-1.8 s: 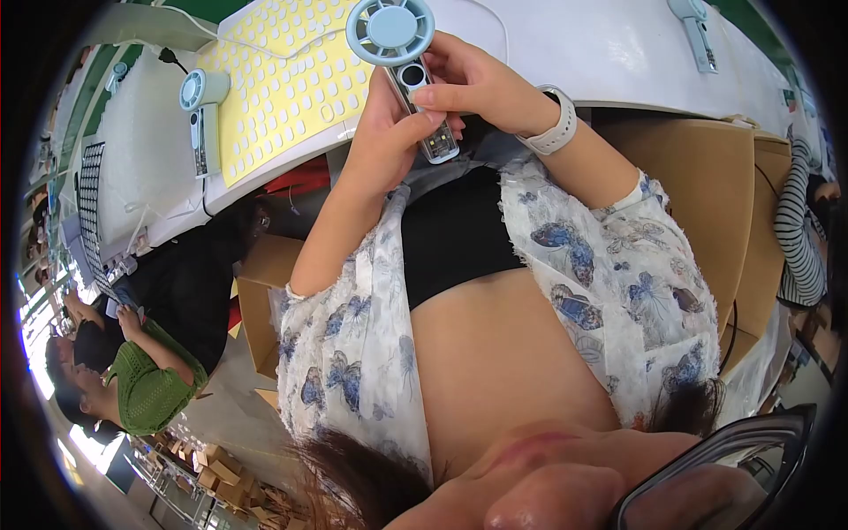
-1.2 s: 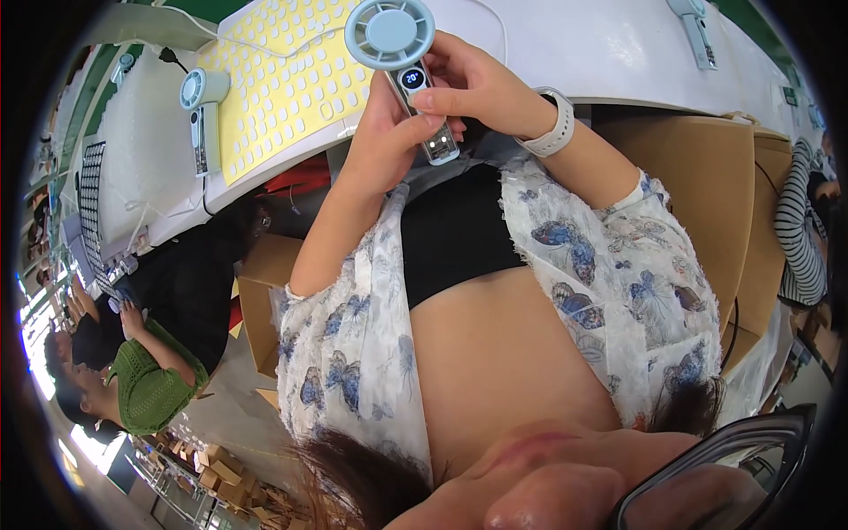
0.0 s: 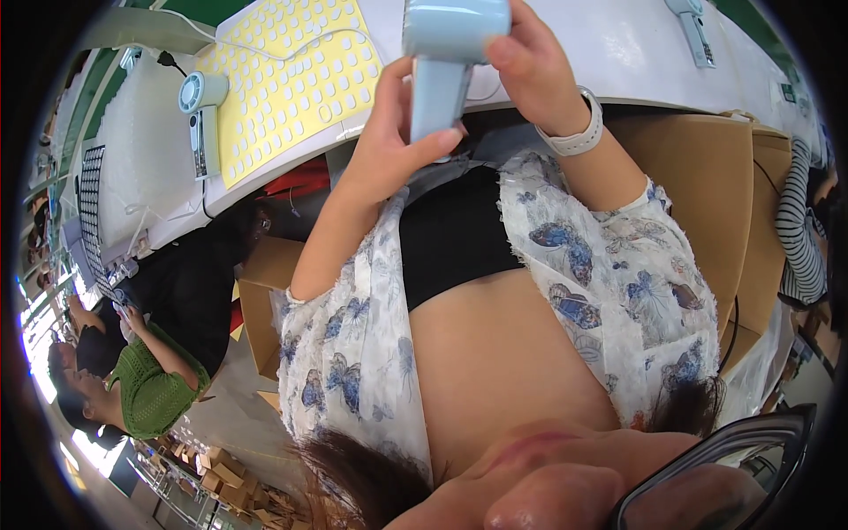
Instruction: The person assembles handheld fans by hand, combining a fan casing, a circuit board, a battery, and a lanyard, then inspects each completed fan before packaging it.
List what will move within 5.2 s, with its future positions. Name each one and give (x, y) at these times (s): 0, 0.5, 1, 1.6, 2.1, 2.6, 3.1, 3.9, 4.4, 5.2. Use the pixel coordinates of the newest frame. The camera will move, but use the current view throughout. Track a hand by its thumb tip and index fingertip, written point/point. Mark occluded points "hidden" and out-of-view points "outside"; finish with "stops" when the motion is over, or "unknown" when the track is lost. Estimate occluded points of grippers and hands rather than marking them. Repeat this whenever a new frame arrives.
light blue handheld fan: (447, 56) (483, 52) (492, 55) (455, 69) (454, 67) (447, 59) (448, 66) (596, 31) (678, 5) (692, 23)
white charging cable: (488, 97) (488, 97) (488, 97) (488, 97) (488, 97) (488, 97) (488, 97) (488, 97) (488, 97) (497, 111)
left hand: (457, 133)/(433, 70) (471, 151)/(436, 73) (462, 142)/(419, 73) (475, 192)/(422, 63) (464, 189)/(453, 71) (463, 149)/(456, 71) (464, 154)/(455, 86) (467, 154)/(476, 102) (457, 141)/(466, 100) (362, 30)/outside
right hand: (497, 40)/outside outside outside (509, 4)/(456, 11) (495, 15)/(460, 22) (502, 39)/outside (483, 72)/outside (619, 29)/outside (670, 7)/outside (476, 4)/outside

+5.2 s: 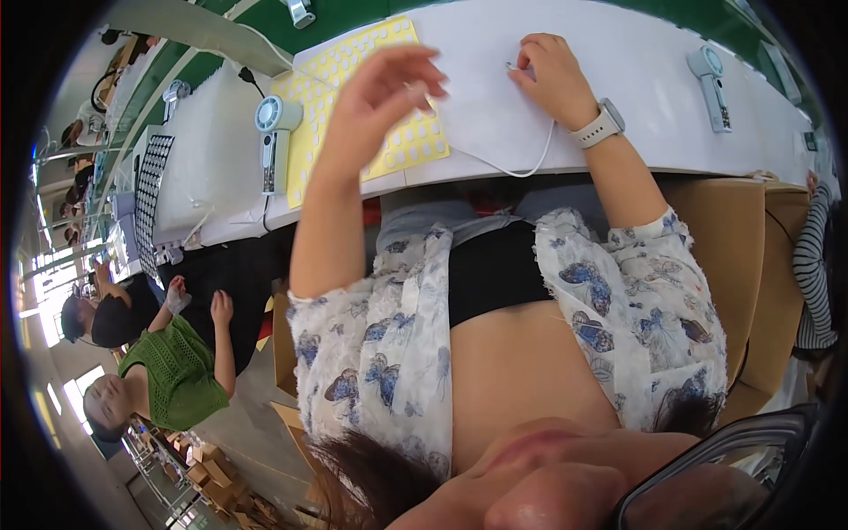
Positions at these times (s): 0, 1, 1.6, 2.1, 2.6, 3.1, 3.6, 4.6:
light blue handheld fan: (301, 12) outside outside (378, 104) (372, 111) (380, 112) (410, 106) (449, 128)
white charging cable: (533, 171) (528, 158) (524, 156) (504, 198) (477, 224) (474, 229) (474, 230) (535, 109)
left hand: (425, 90)/(431, 56) (331, 8)/outside outside (398, 121)/(409, 74) (386, 106)/(389, 79) (425, 109)/(390, 77) (454, 114)/(417, 75) (480, 149)/(456, 117)
right hand: (519, 70)/(525, 61) (496, 56)/(499, 50) (500, 47)/(497, 50) (496, 102)/(494, 118) (458, 170)/(460, 181) (468, 164)/(468, 182) (469, 170)/(471, 192) (496, 87)/(497, 46)

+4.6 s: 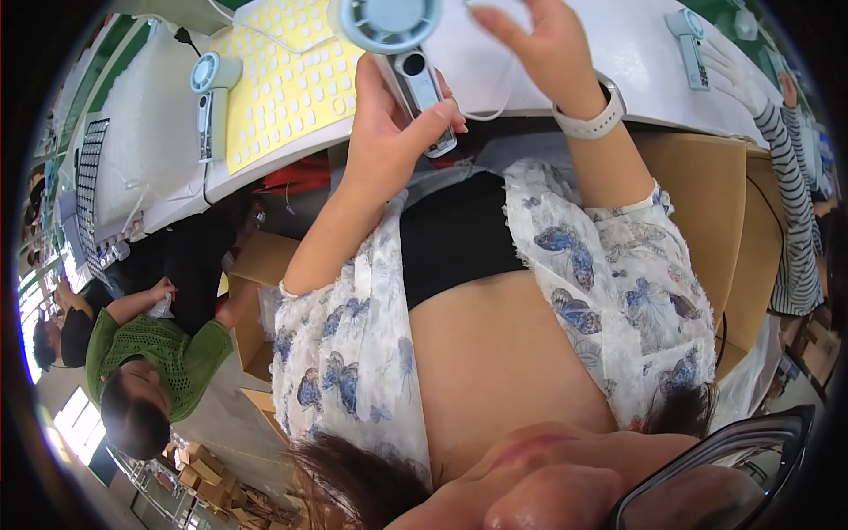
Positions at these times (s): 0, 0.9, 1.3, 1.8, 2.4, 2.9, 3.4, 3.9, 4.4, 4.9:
light blue handheld fan: (409, 64) (441, 91) (442, 93) (438, 88) (440, 90) (435, 90) (433, 88) (454, 72) (504, 67) (510, 69)
left hand: (442, 97)/(414, 61) (466, 133)/(451, 86) (462, 127)/(454, 84) (459, 124)/(455, 86) (458, 127)/(455, 83) (457, 130)/(452, 79) (454, 125)/(456, 81) (465, 143)/(449, 77) (475, 160)/(458, 82) (470, 152)/(438, 77)
right hand: (466, 28)/outside (444, 114)/(421, 73) (447, 116)/(427, 80) (442, 110)/(423, 78) (443, 113)/(426, 81) (442, 112)/(423, 77) (441, 106)/(422, 77) (498, 58)/outside (595, 9)/outside (597, 12)/outside

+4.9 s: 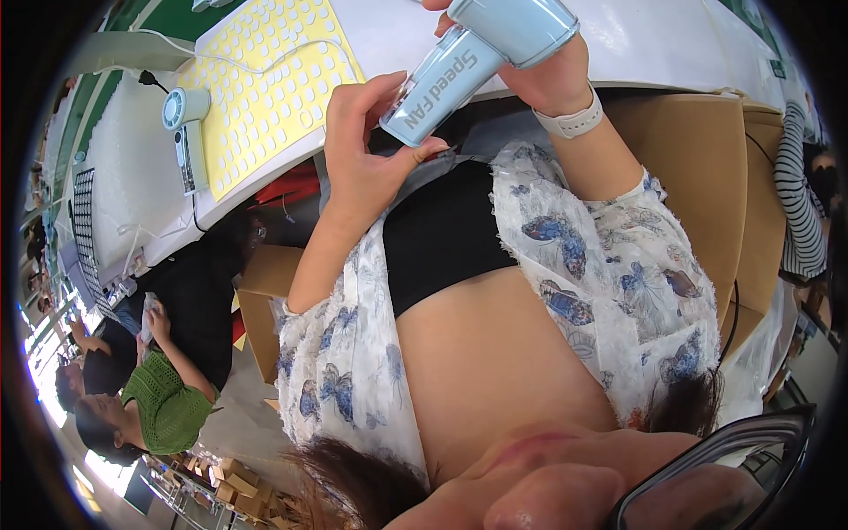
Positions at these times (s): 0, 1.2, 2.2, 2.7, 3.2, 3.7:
light blue handheld fan: (470, 56) (468, 62) (430, 74) (440, 56) (437, 48) (746, 125)
left hand: (446, 145)/(400, 76) (452, 151)/(445, 84) (390, 154)/(436, 73) (401, 114)/(456, 96) (413, 117)/(419, 79) (417, 129)/(415, 90)
right hand: outside outside (465, 50)/(386, 46) (446, 42)/(407, 20) (448, 5)/outside unknown

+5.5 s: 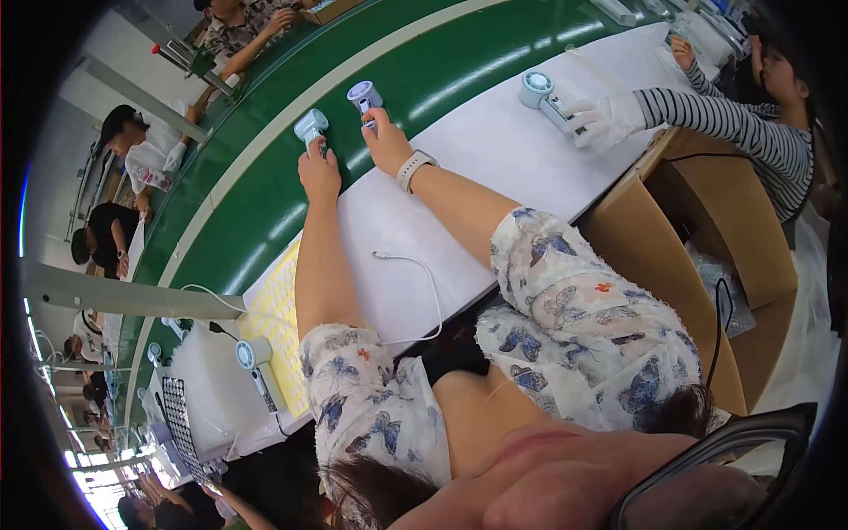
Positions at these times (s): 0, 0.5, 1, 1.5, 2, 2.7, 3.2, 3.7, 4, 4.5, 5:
light blue handheld fan: (314, 135) (275, 277) (301, 301) (299, 333) (282, 331) (290, 336) (289, 351) (290, 347) (282, 343) (291, 343) (296, 372)
lavender handheld fan: (367, 106) (364, 86) (298, 260) (311, 296) (300, 299) (312, 305) (312, 320) (312, 316) (308, 313) (316, 309) (306, 331)
white charging cable: (437, 331) (437, 331) (437, 331) (439, 287) (417, 353) (408, 380) (409, 379) (410, 379) (409, 378) (417, 371) (417, 375)
left hand: (327, 152)/(319, 141) (282, 280)/(286, 250) (268, 320)/(298, 279) (267, 359)/(294, 311) (244, 350)/(269, 286) (256, 363)/(288, 315) (253, 379)/(293, 331) (247, 367)/(283, 328) (248, 354)/(283, 323) (260, 355)/(282, 338) (263, 396)/(295, 330)
right hand: (363, 129)/(365, 116) (357, 101)/(358, 88) (359, 272)/(331, 248) (376, 214)/(369, 202) (376, 325)/(378, 332) (373, 338)/(382, 354) (371, 348)/(370, 355) (374, 349)/(387, 356) (367, 339)/(374, 349) (368, 322)/(377, 335) (372, 329)/(384, 338)

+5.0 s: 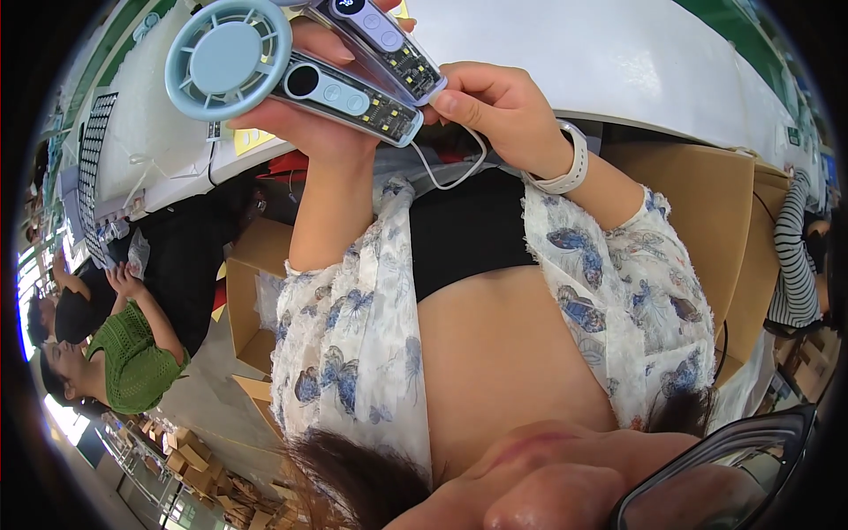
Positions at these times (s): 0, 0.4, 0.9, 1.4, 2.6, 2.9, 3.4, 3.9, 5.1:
light blue handheld fan: (302, 82) (255, 95) (336, 90) (369, 44) (378, 50) (379, 49) (380, 48) (378, 47) (349, 66)
lavender handheld fan: (371, 26) (307, 29) (412, 34) (508, 24) (477, 31) (478, 31) (478, 32) (477, 35) (425, 46)
white charging cable: (444, 187) (465, 173) (514, 98) (559, 31) stops
left hand: (217, 101)/(343, 24) (182, 129)/(294, 44) (276, 120)/(382, 52) (364, 46)/(389, 33) (390, 62)/(405, 28) (390, 65)/(405, 27) (393, 65)/(405, 27) (396, 63)/(400, 26) (428, 56)/(419, 25)
right hand: (439, 94)/(436, 117) (481, 56)/(473, 68) (464, 20)/(457, 5) (486, 34)/(475, 21) (483, 45)/(456, 23) (486, 46)/(457, 27) (485, 50)/(459, 29) (479, 58)/(462, 26) (470, 38)/(446, 23)

